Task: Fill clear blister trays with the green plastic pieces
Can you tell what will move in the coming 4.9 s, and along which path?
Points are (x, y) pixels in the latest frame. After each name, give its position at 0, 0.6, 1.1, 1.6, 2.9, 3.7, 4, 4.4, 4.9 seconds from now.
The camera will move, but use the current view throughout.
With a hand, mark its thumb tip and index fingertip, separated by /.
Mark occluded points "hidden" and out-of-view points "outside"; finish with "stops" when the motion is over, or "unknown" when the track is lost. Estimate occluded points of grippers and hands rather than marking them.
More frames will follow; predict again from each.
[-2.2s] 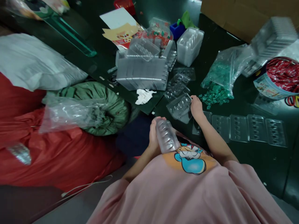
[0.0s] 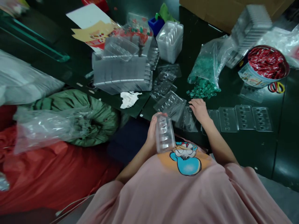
small stack of clear blister trays: (165, 133) (169, 133) (169, 132) (170, 131) (174, 130) (183, 129) (179, 130) (178, 129) (183, 128)
clear blister tray: hidden hidden hidden hidden (191, 124) (223, 122) stops
left hand: (156, 117)/(161, 115) (166, 116)/(169, 114) (164, 116)/(168, 114) (166, 115)/(170, 113) (172, 113)/(176, 111) (183, 112)/(186, 111) (180, 112)/(183, 111) (177, 112)/(180, 111) (183, 111)/(186, 110)
right hand: (189, 106)/(187, 105) (171, 114)/(171, 117) (176, 114)/(177, 116) (212, 106)/(210, 107) (202, 107)/(199, 107) (197, 114)/(195, 112) (185, 112)/(184, 113) (186, 112)/(185, 114) (243, 104)/(240, 105)

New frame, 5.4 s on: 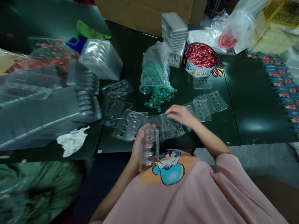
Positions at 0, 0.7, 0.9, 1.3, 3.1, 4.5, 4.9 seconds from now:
small stack of clear blister trays: (149, 148) (149, 151) (147, 153) (145, 153) (6, 127) (17, 124) (17, 124)
clear blister tray: hidden hidden hidden hidden hidden (168, 111) (156, 115)
left hand: (144, 130)/(150, 126) (141, 134)/(147, 130) (139, 135)/(145, 131) (134, 136)/(141, 132) outside (174, 120)/(168, 105) (155, 120)/(155, 108)
right hand: (169, 114)/(167, 113) (147, 130)/(149, 133) (146, 131)/(147, 134) (143, 131)/(145, 133) (33, 105)/(42, 107) (175, 129)/(174, 131) (189, 121)/(189, 123)

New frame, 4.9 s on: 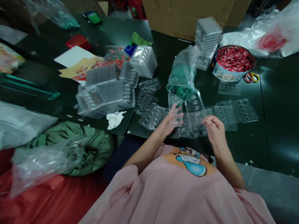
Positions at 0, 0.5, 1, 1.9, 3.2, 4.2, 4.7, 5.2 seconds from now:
clear blister tray: (199, 119) (182, 122) (184, 121) (184, 121) hidden hidden hidden hidden
clear blister tray: (176, 110) (161, 117) (163, 113) (166, 112) (143, 105) stops
clear blister tray: hidden hidden hidden hidden (177, 110) (191, 131) stops
left hand: (174, 115)/(176, 104) (154, 119)/(158, 114) (161, 117)/(162, 117) (168, 127)/(168, 119) (139, 107)/(137, 104) (166, 118)/(167, 110) (178, 127)/(181, 119) (179, 139)/(185, 131)
right hand: (206, 122)/(205, 124) (182, 134)/(182, 136) (171, 136)/(170, 132) (170, 130)/(168, 132) (180, 124)/(179, 120) (200, 101)/(199, 97) (194, 120)/(191, 120) (217, 97)/(216, 90)

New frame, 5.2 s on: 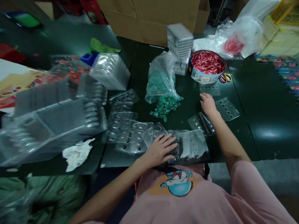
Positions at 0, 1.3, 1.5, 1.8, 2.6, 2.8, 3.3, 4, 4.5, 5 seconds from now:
clear blister tray: (210, 115) (189, 106) (180, 116) (177, 118) (174, 123) stops
small green plastic piece: hidden hidden hidden hidden (175, 110) (176, 110) (179, 111) (176, 111) (171, 122) hidden
left hand: (173, 157)/(177, 145) (166, 126)/(168, 123) (163, 121)/(164, 120) (165, 124)/(166, 122) (176, 108)/(175, 110) (178, 109)/(176, 109) (180, 109)/(179, 108) (177, 114)/(177, 110) (169, 124)/(172, 121) (170, 127)/(172, 125)
right hand: (202, 101)/(200, 95) (196, 101)/(195, 94) (187, 112)/(186, 104) (183, 114)/(183, 106) (176, 112)/(175, 110) (177, 112)/(177, 110) (180, 112)/(180, 110) (177, 114)/(177, 113) (175, 122)/(176, 120) (178, 119)/(178, 118)

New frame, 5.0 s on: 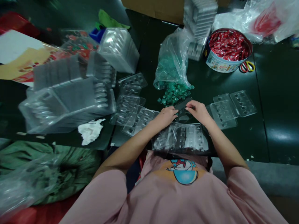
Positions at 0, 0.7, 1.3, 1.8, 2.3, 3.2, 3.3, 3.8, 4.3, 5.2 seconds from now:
small green plastic piece: hidden hidden (178, 97) (184, 103) (180, 103) (184, 100) (184, 100) (183, 98) (184, 106) (182, 111)
left hand: (176, 116)/(179, 114) (176, 115)/(178, 117) (177, 103)/(176, 99) (182, 103)/(183, 100) (179, 105)/(179, 100) (181, 101)/(181, 94) (181, 101)/(180, 94) (182, 100)/(182, 95) (184, 110)/(186, 107) (180, 113)/(184, 111)
right hand: (186, 108)/(186, 108) (179, 102)/(176, 100) (180, 100)/(179, 97) (183, 102)/(182, 101) (180, 104)/(181, 103) (186, 98)/(187, 101) (187, 97)/(187, 101) (184, 100)/(186, 99) (188, 106)/(188, 105) (192, 101)/(191, 100)

